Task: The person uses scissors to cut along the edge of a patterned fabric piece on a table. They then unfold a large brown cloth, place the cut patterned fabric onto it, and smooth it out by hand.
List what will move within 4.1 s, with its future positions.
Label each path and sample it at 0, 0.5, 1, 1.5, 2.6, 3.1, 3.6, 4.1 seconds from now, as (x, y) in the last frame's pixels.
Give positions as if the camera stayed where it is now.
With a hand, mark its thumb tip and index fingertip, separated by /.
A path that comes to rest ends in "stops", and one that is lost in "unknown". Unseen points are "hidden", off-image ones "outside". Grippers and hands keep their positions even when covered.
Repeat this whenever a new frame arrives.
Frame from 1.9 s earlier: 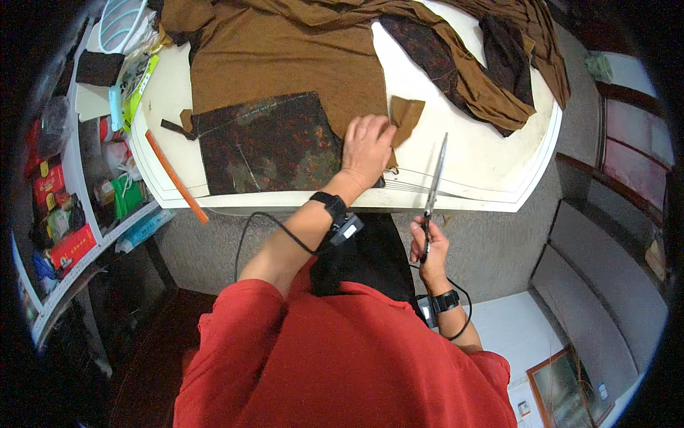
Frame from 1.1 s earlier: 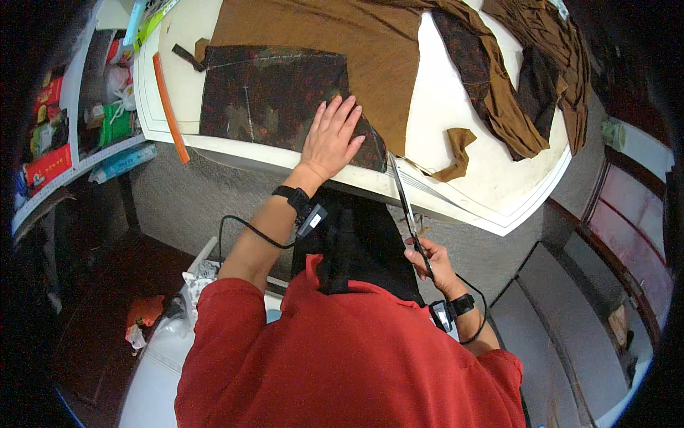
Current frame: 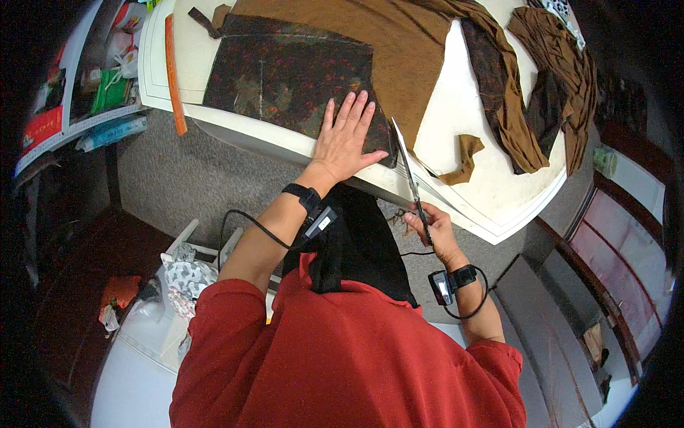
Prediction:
large tailor scissors: (413, 186) (410, 172) (406, 161) (398, 152) (394, 125) (438, 86) (437, 74) (424, 73)
right hand: (407, 218)/(412, 209) (405, 205)/(409, 201) (397, 194)/(401, 190) (386, 181)/(390, 179) (385, 152)/(387, 156) (456, 109)/(452, 107) (458, 96)/(454, 91) (447, 93)/(443, 84)

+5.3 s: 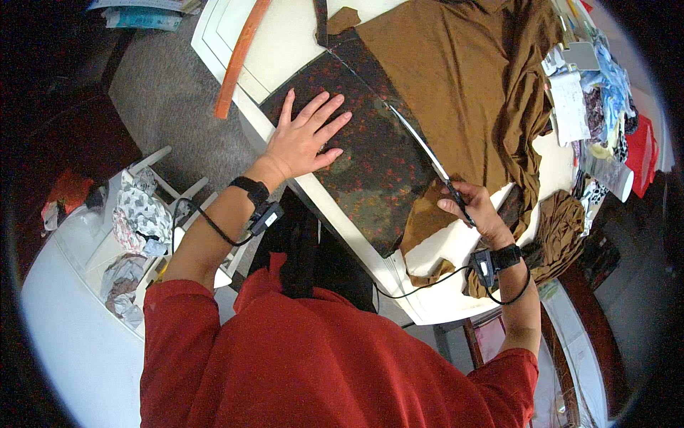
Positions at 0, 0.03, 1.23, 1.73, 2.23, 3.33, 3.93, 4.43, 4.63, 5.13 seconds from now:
large tailor scissors: (441, 174) (441, 174) (408, 130) (395, 111) (424, 116) (401, 289) (371, 302) (391, 328) (394, 309) (410, 328)
dark patterned fabric piece: (358, 150) (358, 150) (358, 150) (358, 150) (358, 150) (325, 110) (315, 97) (316, 90) (303, 78) (313, 96)
large brown cloth: (465, 86) (465, 86) (465, 86) (465, 86) (489, 74) (486, 117) stops
small brown fabric scrap: (436, 273) (436, 273) (436, 273) (436, 273) (436, 273) (436, 273) (436, 273) (436, 273) (436, 273) (436, 343)
narrow brown and dark fabric strip: (331, 24) (331, 24) (331, 24) (331, 24) (357, 3) (371, 12) stops
right hand: (440, 206)/(443, 193) (441, 206)/(443, 193) (413, 161)/(419, 153) (404, 145)/(411, 138) (419, 156)/(426, 150) (375, 284)/(375, 279) (341, 287)/(335, 286) (365, 302)/(360, 300) (365, 293)/(362, 289) (390, 309)/(384, 310)

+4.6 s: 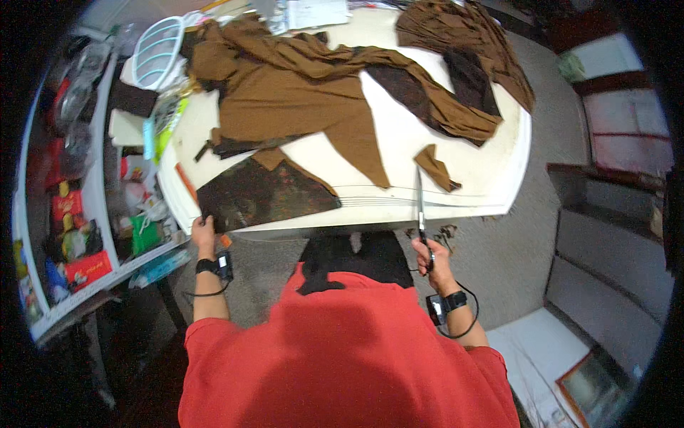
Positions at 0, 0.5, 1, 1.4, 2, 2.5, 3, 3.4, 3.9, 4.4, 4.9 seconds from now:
large tailor scissors: (422, 220) (467, 220) (437, 153) (432, 154) (420, 154) (420, 154) (430, 152) (403, 155) (228, 191) (258, 189) (375, 215)
dark patterned fabric piece: (262, 193) (264, 191) (254, 194) (241, 199) stops
small brown fabric scrap: (435, 168) (522, 206) hidden hidden hidden hidden hidden hidden hidden hidden hidden
narrow brown and dark fabric strip: (212, 142) (212, 142) (212, 142) (214, 137) (205, 183) (182, 204) (191, 217) (189, 220) (190, 222) (181, 230) (472, 193)
left hand: (214, 214)/(208, 215) (210, 214)/(209, 215) (199, 212)/(196, 212) (232, 155)/(228, 139) (220, 192)/(218, 186) (162, 225)/(160, 226) (173, 245)/(172, 242) (177, 256)/(175, 251) (182, 262)/(180, 257) (191, 243)/(189, 238) (487, 268)/(507, 237)
right hand: (422, 244)/(421, 245) (461, 233)/(460, 241) (436, 183)/(450, 172) (441, 187)/(452, 171) (370, 190)/(374, 181) (371, 192)/(372, 185) (436, 186)/(450, 166) (420, 175)/(421, 171) (276, 204)/(288, 210) (300, 217)/(307, 216) (394, 252)/(393, 247)

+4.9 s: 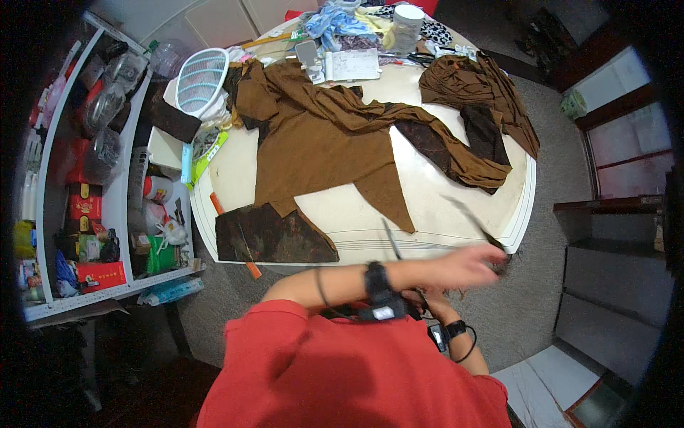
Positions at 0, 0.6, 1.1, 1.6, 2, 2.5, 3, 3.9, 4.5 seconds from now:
large tailor scissors: (398, 255) (444, 182) (424, 108) (419, 99) (425, 97) stops
dark patterned fabric piece: (273, 235) (273, 235) (273, 235) (273, 235) (271, 240) (269, 242) (292, 238) (219, 224) (214, 216)
left hand: (496, 292)/(512, 264) (283, 221)/(284, 217) (251, 227)/(251, 223) (261, 216)/(255, 216) (235, 235)/(224, 234) (229, 250)/(225, 253) (253, 242)/(246, 241) (196, 213)/(195, 210) (265, 200)/(260, 199)
right hand: (411, 290)/(410, 286) (441, 197)/(445, 196) (439, 129)/(443, 119) (446, 119)/(443, 105) (405, 206)/(411, 196) (410, 205)/(412, 205) (412, 206)/(414, 208) (417, 210)/(419, 211) (423, 203)/(423, 202)

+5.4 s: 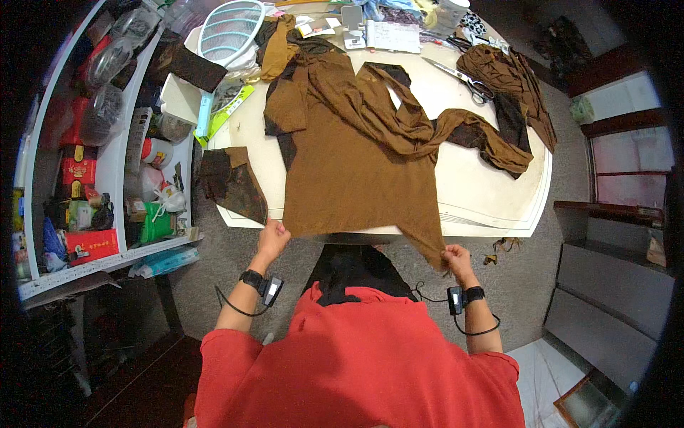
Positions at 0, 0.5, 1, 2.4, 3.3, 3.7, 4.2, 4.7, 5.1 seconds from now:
large brown cloth: (363, 150) (361, 152) (363, 148) (353, 132) (369, 149) (367, 135) (384, 141) (381, 147) (374, 146)
left hand: (284, 236)/(278, 235) (271, 133)/(269, 132) (312, 87)/(313, 76) (290, 80)/(288, 76) (409, 208)/(415, 201) (419, 224)/(417, 224) (423, 255)/(422, 253) (410, 236)/(409, 231) (310, 140)/(313, 124)
right hand: (439, 254)/(439, 253) (458, 157)/(459, 155) (461, 133)/(460, 130) (424, 90)/(423, 85) (499, 171)/(504, 155) (506, 156)/(507, 155) (560, 138)/(561, 137) (541, 150)/(540, 143) (447, 137)/(441, 125)

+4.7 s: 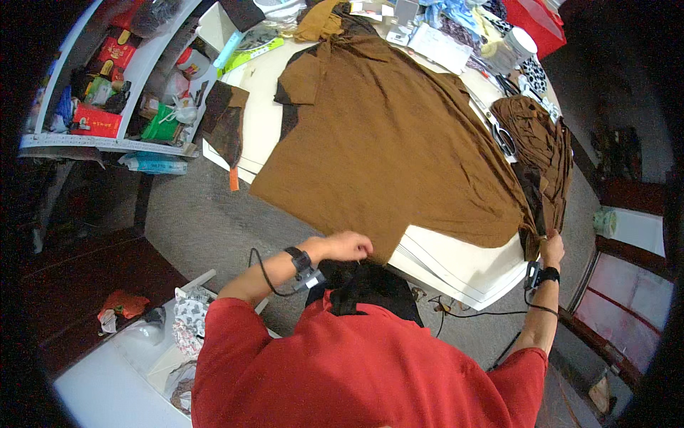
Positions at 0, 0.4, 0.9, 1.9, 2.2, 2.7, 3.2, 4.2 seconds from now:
large brown cloth: (385, 150) (378, 145) (363, 128) (371, 122) (371, 128) (388, 134) (380, 139) (383, 139)
left hand: (363, 246)/(366, 241) (319, 110)/(330, 98) (309, 76)/(319, 58) (322, 89)/(332, 76) (281, 170)/(288, 157) (273, 178)/(268, 175) (270, 175)/(267, 167) (290, 98)/(298, 86)
right hand: (546, 238)/(548, 231) (455, 172)/(455, 158) (458, 141)/(462, 128) (462, 139)/(471, 131) (424, 236)/(430, 231) (400, 258)/(405, 260) (405, 263)/(411, 264) (479, 222)/(495, 213)

